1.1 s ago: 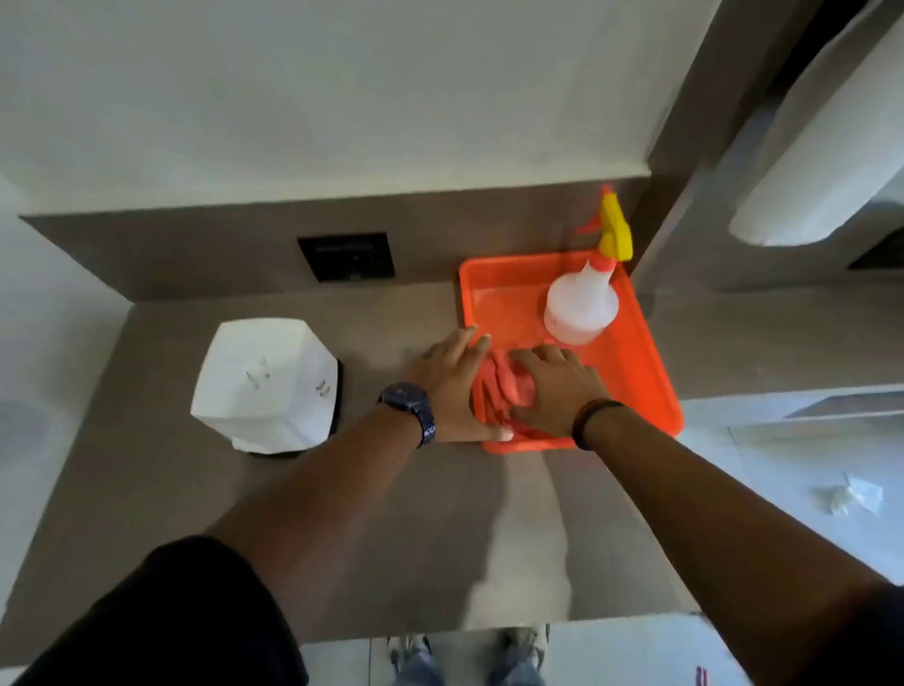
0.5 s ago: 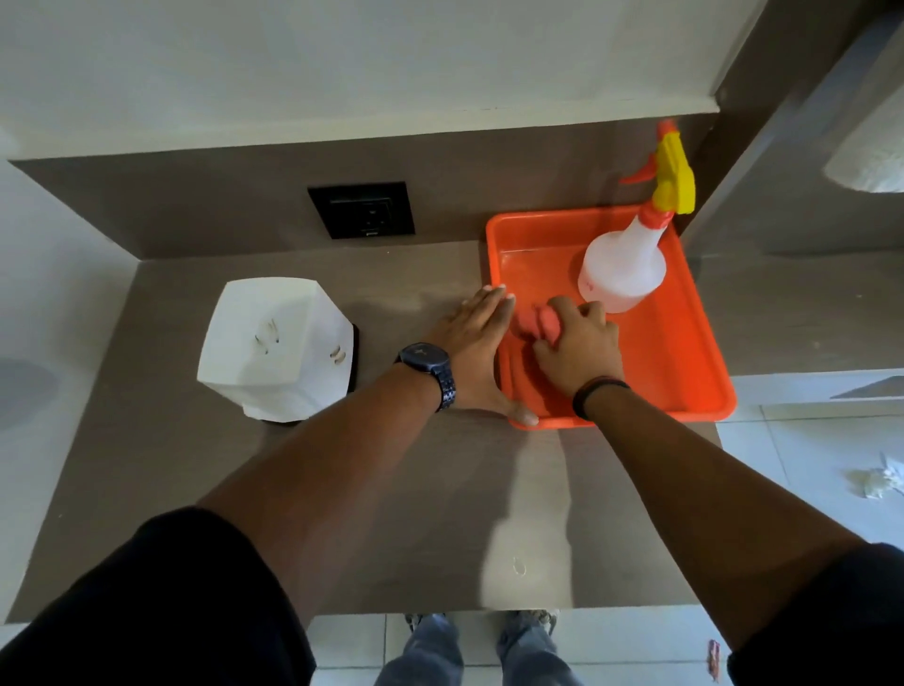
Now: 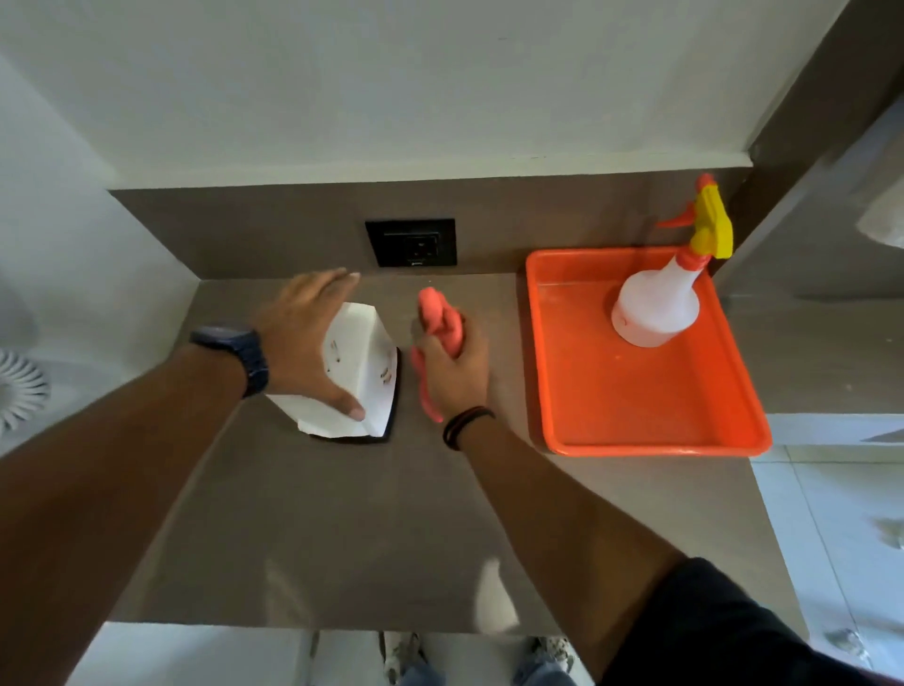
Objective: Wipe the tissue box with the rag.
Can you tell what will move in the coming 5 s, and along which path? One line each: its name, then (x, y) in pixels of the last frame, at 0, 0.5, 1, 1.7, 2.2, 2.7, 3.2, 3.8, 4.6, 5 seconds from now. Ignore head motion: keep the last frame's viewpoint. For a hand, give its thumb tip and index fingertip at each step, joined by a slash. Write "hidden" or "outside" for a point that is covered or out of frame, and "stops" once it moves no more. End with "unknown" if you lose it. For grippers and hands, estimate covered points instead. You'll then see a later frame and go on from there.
pink-red rag: (438, 334) (391, 372) (388, 346) (390, 380) (390, 373) (385, 335) (371, 345) (322, 341) (333, 316) (355, 339)
white tissue box: (343, 371) (326, 373) (326, 374) (323, 376) (325, 377) (324, 375) (315, 379) (296, 385) (301, 380) (311, 378)
left hand: (367, 419)/(353, 277) (339, 423)/(345, 296) (340, 424)/(345, 298) (340, 426)/(345, 295) (342, 425)/(346, 294) (342, 422)/(345, 299) (326, 427)/(326, 291) (304, 419)/(302, 287) (316, 414)/(312, 296) (318, 413)/(294, 290)
right hand: (417, 338)/(426, 310) (390, 352)/(395, 342) (387, 325)/(375, 314) (391, 355)/(393, 352) (390, 347)/(389, 347) (375, 306)/(382, 312) (379, 313)/(372, 312) (305, 361)/(321, 324) (318, 325)/(329, 295) (349, 367)/(349, 333)

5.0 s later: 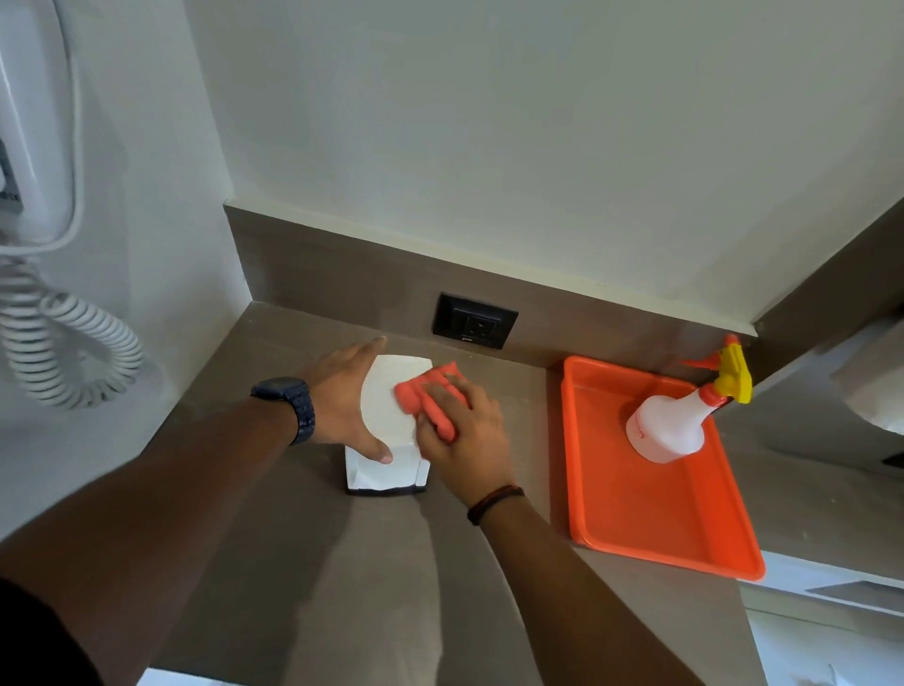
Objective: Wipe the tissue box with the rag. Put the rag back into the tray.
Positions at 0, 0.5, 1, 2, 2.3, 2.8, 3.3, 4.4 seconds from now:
pink-red rag: (431, 395) (509, 425) (503, 437) (432, 421) (439, 403) (440, 381) (437, 397) (443, 430)
left hand: (393, 457)/(380, 337) (378, 425)/(404, 341) (411, 458)/(419, 322) (399, 453)/(418, 352) (396, 453)/(417, 348) (399, 452)/(420, 356) (399, 453)/(418, 358) (405, 455)/(421, 349)
right hand: (422, 420)/(424, 388) (505, 423)/(507, 406) (505, 419)/(494, 425) (431, 396)/(427, 385) (443, 374)/(437, 370) (441, 354)/(439, 343) (439, 374)/(436, 364) (451, 397)/(445, 394)

